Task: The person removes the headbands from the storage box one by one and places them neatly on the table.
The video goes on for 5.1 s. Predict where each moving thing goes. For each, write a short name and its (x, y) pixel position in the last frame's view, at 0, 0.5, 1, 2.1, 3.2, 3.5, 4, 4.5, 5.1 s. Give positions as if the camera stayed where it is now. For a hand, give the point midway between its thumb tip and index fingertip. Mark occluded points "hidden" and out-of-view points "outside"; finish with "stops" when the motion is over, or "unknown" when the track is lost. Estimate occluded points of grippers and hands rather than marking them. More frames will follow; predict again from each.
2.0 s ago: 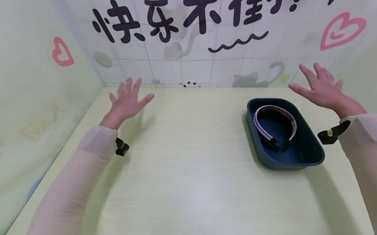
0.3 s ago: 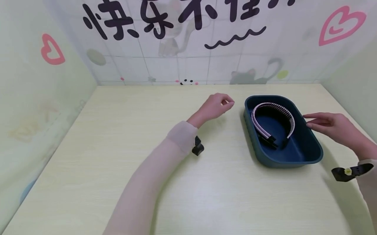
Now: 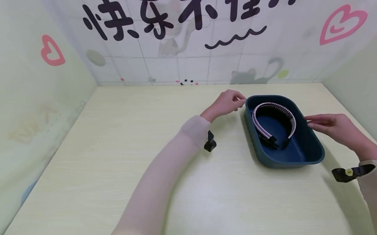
pink headband with black teeth: (274, 119) (274, 119) (274, 119) (274, 119) (274, 116) (273, 112) (265, 108) (253, 108) (240, 111)
left hand: (239, 101) (255, 98) (258, 98) (259, 104) (259, 97) (258, 92) (250, 89) (240, 88) (227, 91)

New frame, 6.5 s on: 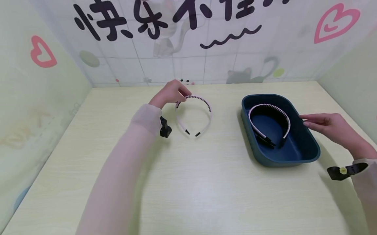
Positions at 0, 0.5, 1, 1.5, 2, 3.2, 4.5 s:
pink headband with black teeth: (194, 116) (177, 117) (157, 117) (143, 120) (140, 120) stops
left hand: (182, 98) (165, 100) (146, 101) (132, 103) (130, 106) (136, 96) (195, 98)

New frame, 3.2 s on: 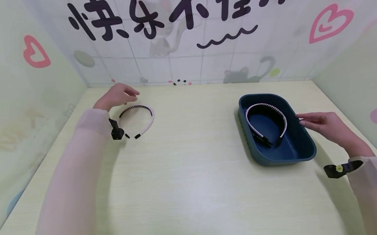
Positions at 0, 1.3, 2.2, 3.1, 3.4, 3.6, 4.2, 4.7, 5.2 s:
left hand: (133, 97) (192, 98) (223, 110) (241, 107) (244, 107) (248, 107) (253, 105) stops

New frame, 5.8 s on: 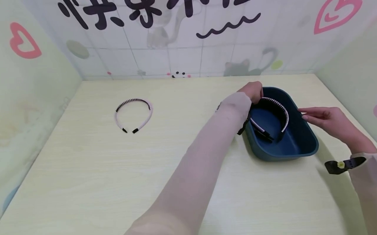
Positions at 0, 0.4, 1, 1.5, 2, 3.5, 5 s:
pink headband with black teeth: (268, 116) (268, 115) (267, 114) (267, 112) (270, 111) (249, 105) (205, 102)
left hand: (251, 100) (252, 99) (251, 99) (251, 96) (254, 93) (232, 85) (189, 86)

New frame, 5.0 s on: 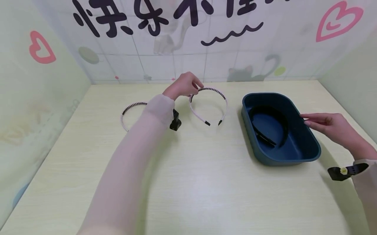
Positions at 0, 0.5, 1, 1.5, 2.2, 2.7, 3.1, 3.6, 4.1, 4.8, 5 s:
pink headband with black teeth: (209, 106) (194, 110) (186, 115) (178, 115) (176, 116) stops
left hand: (193, 91) (180, 95) (172, 100) (165, 100) (163, 103) (162, 103) (163, 103) (170, 100) (185, 97) (206, 101) (212, 102)

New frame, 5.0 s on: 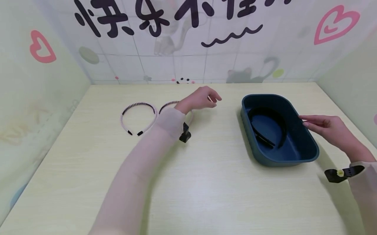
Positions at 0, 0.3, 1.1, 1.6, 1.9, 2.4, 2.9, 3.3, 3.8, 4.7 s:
left hand: (212, 103) (220, 103) (237, 102) (246, 101) (248, 102) (258, 104) (262, 105) (259, 105) (257, 108) (255, 104)

